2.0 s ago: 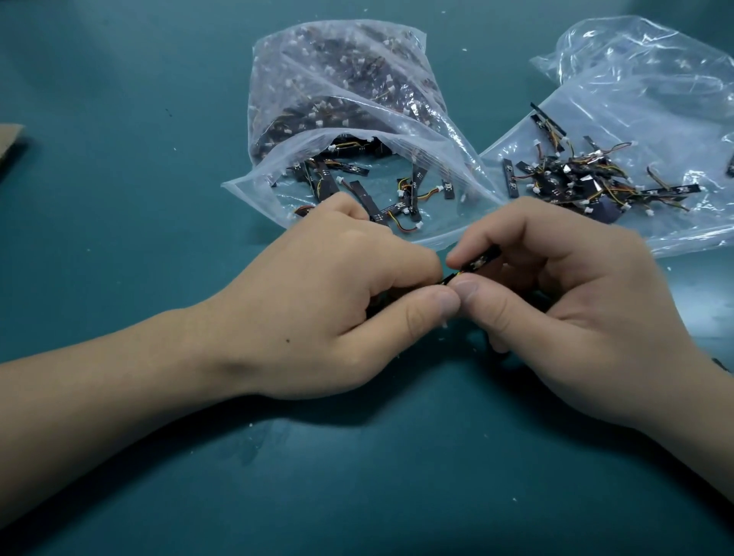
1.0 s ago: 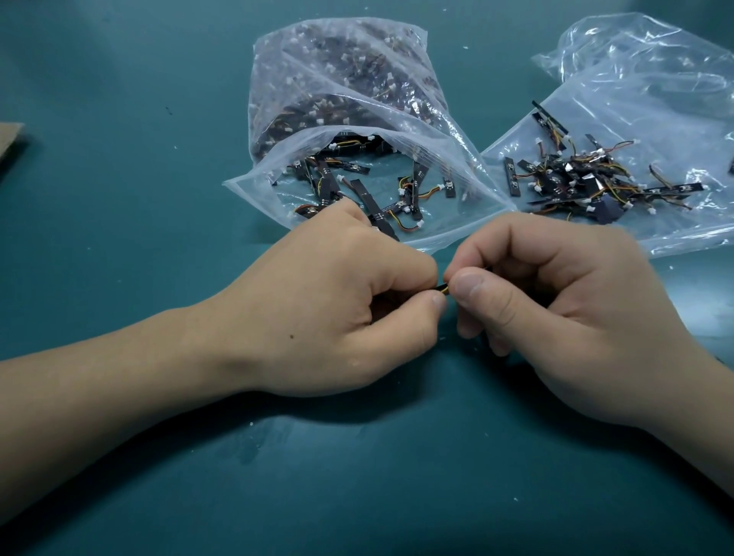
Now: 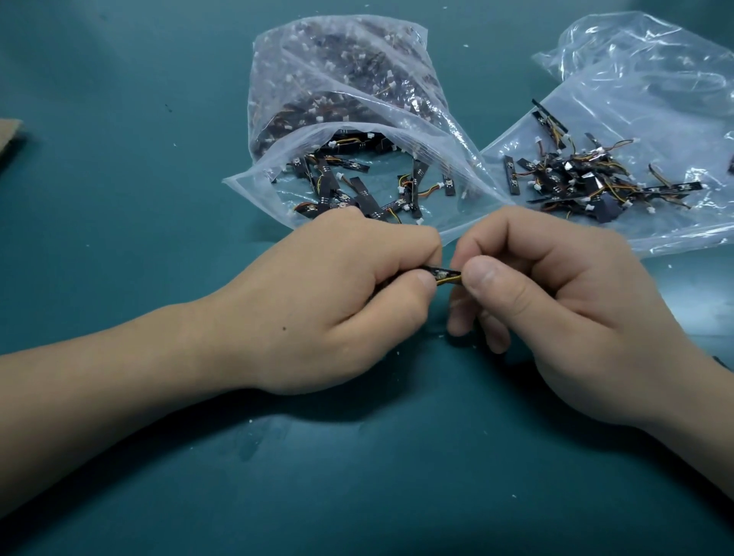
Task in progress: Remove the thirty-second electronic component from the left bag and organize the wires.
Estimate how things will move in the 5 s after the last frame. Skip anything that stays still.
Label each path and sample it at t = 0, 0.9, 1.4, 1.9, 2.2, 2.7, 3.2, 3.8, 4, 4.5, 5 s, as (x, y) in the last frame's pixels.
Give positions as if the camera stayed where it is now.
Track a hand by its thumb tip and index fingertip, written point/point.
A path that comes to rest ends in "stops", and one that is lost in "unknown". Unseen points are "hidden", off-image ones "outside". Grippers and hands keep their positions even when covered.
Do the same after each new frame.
black circuit strip with wires: (445, 275) (443, 269) (436, 261) (449, 271) (452, 275) (450, 274) (455, 275) (455, 275) (449, 267) (445, 241) (658, 56)
left hand: (428, 265)/(397, 295) (430, 267)/(393, 301) (413, 242)/(375, 290) (434, 254)/(398, 291) (436, 259)/(412, 290) (435, 260)/(415, 289) (437, 262)/(414, 291) (441, 262)/(417, 291) (426, 248)/(402, 282) (412, 221)/(387, 265) (363, 207)/(403, 200)
right hand: (466, 259)/(457, 280) (456, 254)/(459, 287) (439, 261)/(444, 288) (456, 269)/(464, 290) (453, 273)/(467, 296) (451, 273)/(464, 293) (463, 272)/(471, 294) (460, 275)/(468, 296) (460, 264)/(457, 285) (471, 249)/(454, 289) (568, 172)/(497, 178)

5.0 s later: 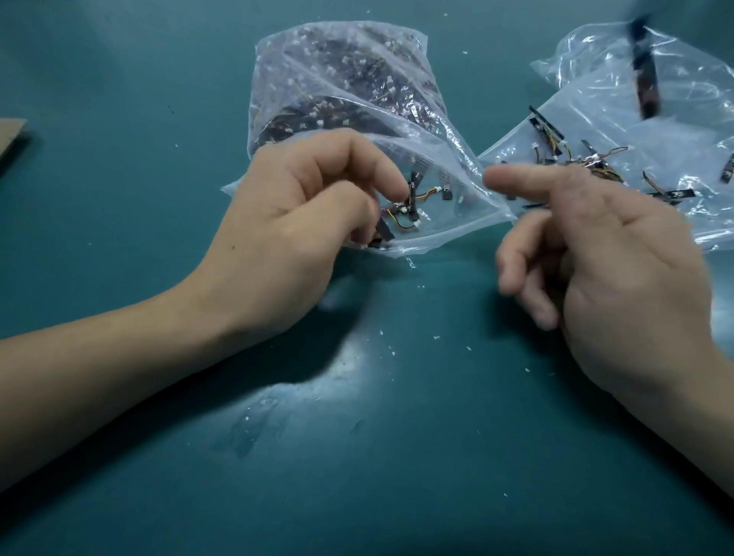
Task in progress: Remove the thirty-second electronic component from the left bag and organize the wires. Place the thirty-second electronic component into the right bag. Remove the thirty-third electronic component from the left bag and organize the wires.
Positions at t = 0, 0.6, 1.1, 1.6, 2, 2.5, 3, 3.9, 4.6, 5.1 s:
black circuit strip with wires: (645, 69) (527, 161) stops
black circuit strip with wires: hidden hidden (383, 208) (422, 264) (437, 248) (448, 246) (440, 258) (435, 263) stops
left hand: (360, 210)/(399, 204) (346, 243)/(416, 222) (370, 199)/(398, 199) (416, 232)/(440, 235) (439, 262)/(438, 215) (432, 243)/(443, 245) (422, 251)/(424, 263) (419, 255)/(413, 268) (421, 257)/(412, 271) (416, 260)/(408, 273)
right hand: (561, 178)/(491, 183) (452, 267)/(435, 296) (453, 263)/(440, 252) (446, 261)/(455, 270) (466, 249)/(469, 274) (478, 243)/(481, 272) (462, 259)/(470, 280) (458, 263)/(472, 281) stops

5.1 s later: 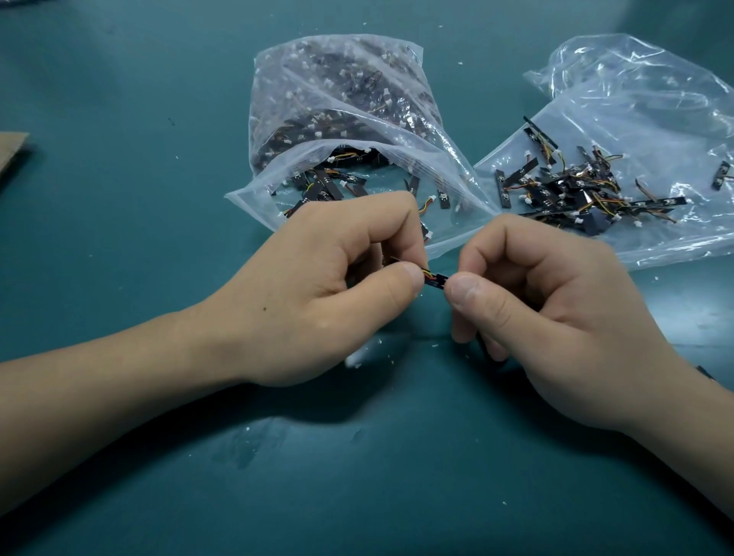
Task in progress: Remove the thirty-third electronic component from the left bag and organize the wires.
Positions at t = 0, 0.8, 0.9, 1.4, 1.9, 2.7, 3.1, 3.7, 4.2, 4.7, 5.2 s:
black circuit strip with wires: (431, 277) (437, 265) (443, 254) (476, 268) (439, 234) (446, 260) (449, 258) (446, 262) (445, 268) (443, 261) (443, 272)
left hand: (414, 270)/(405, 283) (425, 259)/(403, 275) (423, 250)/(409, 265) (441, 269)/(452, 265) (420, 242)/(404, 260) (432, 273)/(413, 287) (428, 269)/(412, 284) (430, 274)/(410, 289) (429, 279)/(413, 293) (421, 266)/(402, 282) (421, 275)/(403, 291)
right hand: (452, 277)/(465, 295) (457, 284)/(466, 276) (446, 301)/(452, 249) (444, 294)/(447, 330) (485, 245)/(455, 257) (464, 255)/(452, 263) (464, 259)/(445, 257) (458, 262)/(449, 263) (459, 268)/(449, 271) (456, 264)/(452, 271) (453, 275)/(459, 289)

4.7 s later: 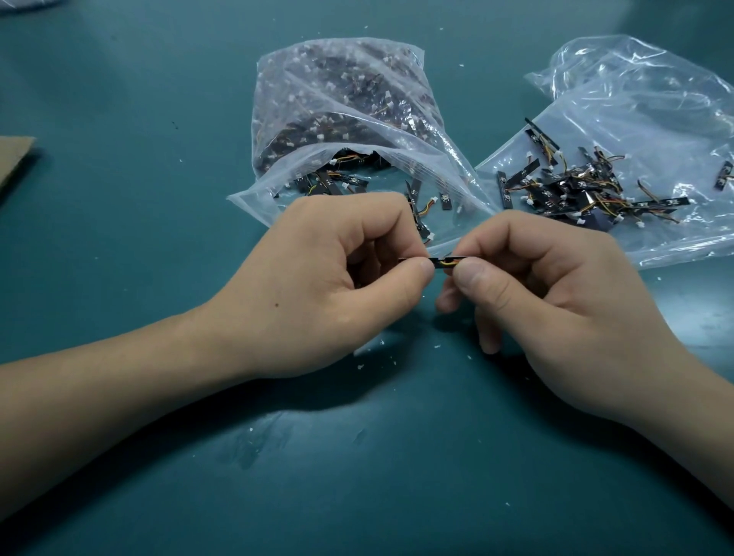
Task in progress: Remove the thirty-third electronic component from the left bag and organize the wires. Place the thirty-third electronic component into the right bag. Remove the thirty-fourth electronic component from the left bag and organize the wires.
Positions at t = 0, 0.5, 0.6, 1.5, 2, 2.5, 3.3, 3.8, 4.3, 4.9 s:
black circuit strip with wires: (445, 263) (445, 274) (449, 277) (449, 292) (440, 308) hidden hidden hidden hidden hidden
black circuit strip with wires: hidden hidden hidden hidden hidden (388, 253) (443, 279) (448, 263) (445, 260) (445, 270)
left hand: (422, 268)/(404, 284) (423, 276)/(405, 293) (424, 281)/(408, 298) (422, 285)/(405, 299) (419, 266)/(429, 266) (366, 249)/(405, 238) (419, 263)/(448, 244) (423, 264)/(427, 266) (421, 266)/(430, 273) (424, 272)/(433, 279)
right hand: (458, 265)/(453, 273) (454, 276)/(460, 291) (461, 279)/(461, 293) (465, 289)/(463, 311) (462, 314)/(482, 349) (439, 293)/(427, 305) (425, 311)/(431, 285) (460, 264)/(459, 270) (465, 277)/(458, 244) (458, 257)/(456, 275)

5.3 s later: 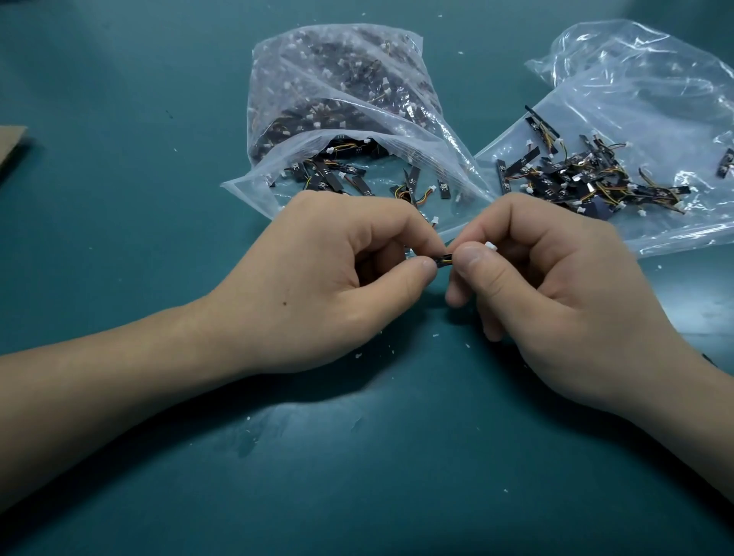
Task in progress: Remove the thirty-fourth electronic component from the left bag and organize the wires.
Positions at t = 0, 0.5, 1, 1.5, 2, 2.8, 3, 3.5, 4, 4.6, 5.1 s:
black circuit strip with wires: (444, 259) (444, 267) (448, 256) (447, 253) (450, 255) (440, 239) (430, 246) (426, 254) (433, 255) (437, 271) (452, 254)
left hand: (423, 261)/(433, 268) (425, 268)/(433, 276) (429, 259)/(412, 278) (426, 247)/(407, 274) (433, 247)/(415, 265) (425, 235)/(443, 231) (432, 249)/(452, 215) (419, 254)/(447, 218) (418, 237)/(446, 215) (435, 252)/(439, 216) (439, 272)/(446, 269)
right hand: (457, 247)/(459, 264) (456, 257)/(461, 278) (462, 243)/(469, 267) (459, 246)/(466, 271) (465, 245)/(464, 269) (451, 247)/(463, 268) (444, 268)/(455, 284) (445, 266)/(453, 277) (455, 250)/(465, 264) (443, 264)/(440, 260) (461, 253)/(470, 262)

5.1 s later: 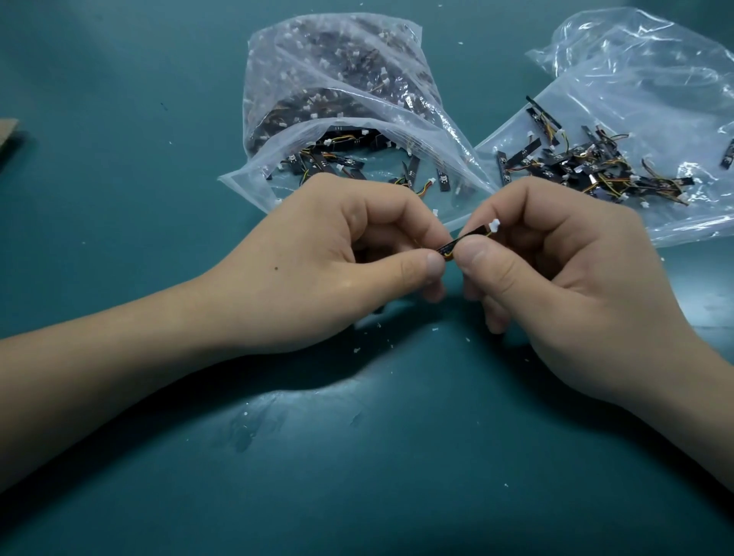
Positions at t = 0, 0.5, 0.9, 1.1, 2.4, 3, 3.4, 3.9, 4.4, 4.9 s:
black circuit strip with wires: (451, 246) (449, 252) (446, 252) (444, 257) (444, 252) (445, 262) (444, 264) (454, 258) (505, 195) (566, 120)
left hand: (438, 264)/(445, 262) (438, 263)/(439, 266) (432, 262)/(435, 271) (432, 264)/(433, 273) (431, 258)/(432, 271) (433, 268)/(431, 282) (435, 267)/(436, 281) (428, 249)/(438, 261) (364, 159)/(388, 201) (385, 229)/(400, 207)
right hand: (459, 245)/(469, 254) (456, 248)/(466, 256) (455, 250)/(457, 247) (453, 253)/(455, 256) (455, 249)/(464, 250) (454, 257)/(452, 256) (451, 263)/(455, 260) (472, 235)/(484, 297) (573, 152)/(513, 147) (452, 253)/(430, 267)

